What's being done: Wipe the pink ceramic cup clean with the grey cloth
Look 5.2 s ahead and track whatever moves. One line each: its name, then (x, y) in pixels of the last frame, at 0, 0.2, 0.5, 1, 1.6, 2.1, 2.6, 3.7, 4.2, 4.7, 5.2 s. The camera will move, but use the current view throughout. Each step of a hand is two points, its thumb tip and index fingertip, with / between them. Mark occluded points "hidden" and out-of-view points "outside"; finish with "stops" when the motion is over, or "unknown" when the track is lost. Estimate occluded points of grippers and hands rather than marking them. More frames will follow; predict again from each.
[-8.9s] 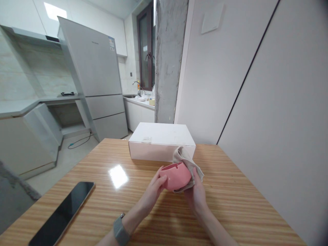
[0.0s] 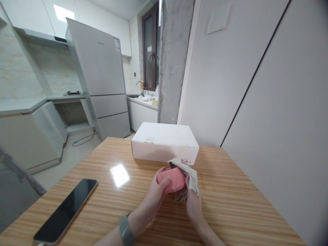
pink ceramic cup: (172, 180) (165, 181) (178, 184) (178, 185) (171, 183) (168, 177) (164, 172) (169, 173) (171, 175) (169, 174) (168, 175)
grey cloth: (188, 178) (179, 179) (195, 173) (193, 173) (185, 174) (186, 176) (180, 177) (184, 177) (186, 174) (183, 179) (184, 177)
left hand: (168, 175)/(167, 167) (169, 175)/(168, 167) (166, 174)/(169, 167) (180, 189)/(167, 167) (162, 170)/(178, 183) (157, 166)/(173, 174) (162, 169)/(166, 165) (165, 170)/(163, 165) (176, 189)/(163, 159) (166, 172)/(161, 160) (174, 191)/(162, 159)
right hand: (186, 177)/(180, 168) (180, 187)/(174, 172) (191, 174)/(186, 166) (191, 175)/(186, 165) (188, 173)/(182, 170) (189, 169)/(180, 166) (187, 169)/(175, 168) (189, 169)/(178, 167) (190, 168)/(178, 167) (185, 171)/(176, 169) (185, 170)/(175, 169)

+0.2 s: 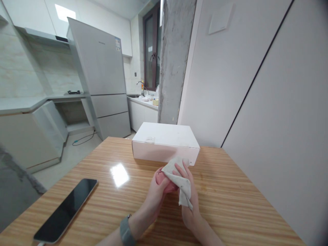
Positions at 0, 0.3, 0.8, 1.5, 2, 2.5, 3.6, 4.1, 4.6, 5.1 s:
pink ceramic cup: (166, 182) (179, 184) (179, 185) (172, 183) (169, 177) (165, 172) (170, 173) (173, 175) (170, 175) (169, 175)
grey cloth: (180, 180) (196, 174) (194, 173) (186, 174) (187, 176) (182, 177) (185, 178) (187, 175) (184, 179) (185, 178)
left hand: (170, 175)/(169, 167) (167, 174)/(170, 167) (181, 190)/(168, 167) (163, 171)/(179, 184) (158, 166)/(174, 174) (163, 170)/(167, 165) (166, 170)/(164, 165) (177, 189)/(164, 159) (168, 173)/(162, 160) (175, 191)/(163, 159)
right hand: (181, 187)/(175, 172) (192, 175)/(187, 166) (193, 175)/(187, 165) (190, 174)/(183, 170) (191, 170)/(181, 166) (188, 170)/(176, 168) (190, 169)/(179, 167) (191, 168)/(179, 168) (186, 171)/(177, 169) (186, 170)/(176, 169)

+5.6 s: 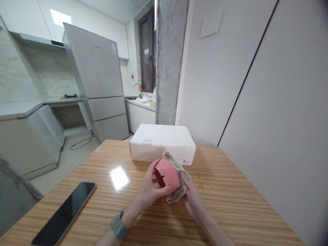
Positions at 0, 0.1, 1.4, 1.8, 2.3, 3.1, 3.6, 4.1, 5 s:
pink ceramic cup: (167, 176) (167, 177) (164, 177) (168, 176) (168, 176) (168, 176) (166, 177) (173, 186) (168, 182)
grey cloth: (181, 177) (181, 176) (179, 177) (181, 175) (182, 177) (181, 177) (186, 173) (180, 170) (179, 174)
left hand: (171, 187)/(161, 161) (171, 192)/(163, 161) (168, 178)/(158, 162) (174, 192)/(163, 161) (167, 177)/(159, 160) (167, 176)/(159, 159) (156, 169)/(165, 168) (174, 192)/(167, 165) (170, 185)/(163, 164)
right hand: (181, 171)/(172, 171) (181, 171)/(173, 169) (180, 172)/(172, 170) (181, 171)/(173, 169) (182, 171)/(174, 168) (182, 172)/(175, 170) (189, 168)/(183, 166) (182, 170)/(170, 170) (180, 171)/(169, 170)

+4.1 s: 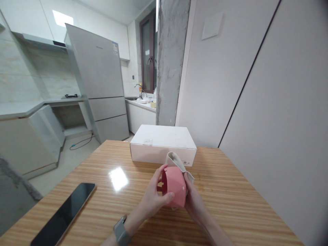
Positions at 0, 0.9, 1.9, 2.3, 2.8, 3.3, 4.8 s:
pink ceramic cup: (174, 187) (169, 184) (168, 180) (163, 175) (161, 174) (164, 178) (226, 186)
grey cloth: (181, 172) (180, 176) (184, 179) (181, 179) (186, 178) (234, 238) (250, 242)
left hand: (174, 193)/(168, 166) (171, 187)/(164, 165) (172, 192)/(160, 161) (167, 179)/(155, 161) (166, 182)/(154, 159) (169, 184)/(159, 162) (244, 199)/(223, 165)
right hand: (183, 171)/(170, 171) (180, 173)/(169, 171) (186, 168)/(176, 166) (187, 170)/(176, 168) (197, 171)/(188, 169) (236, 214)/(223, 211) (262, 233)/(250, 201)

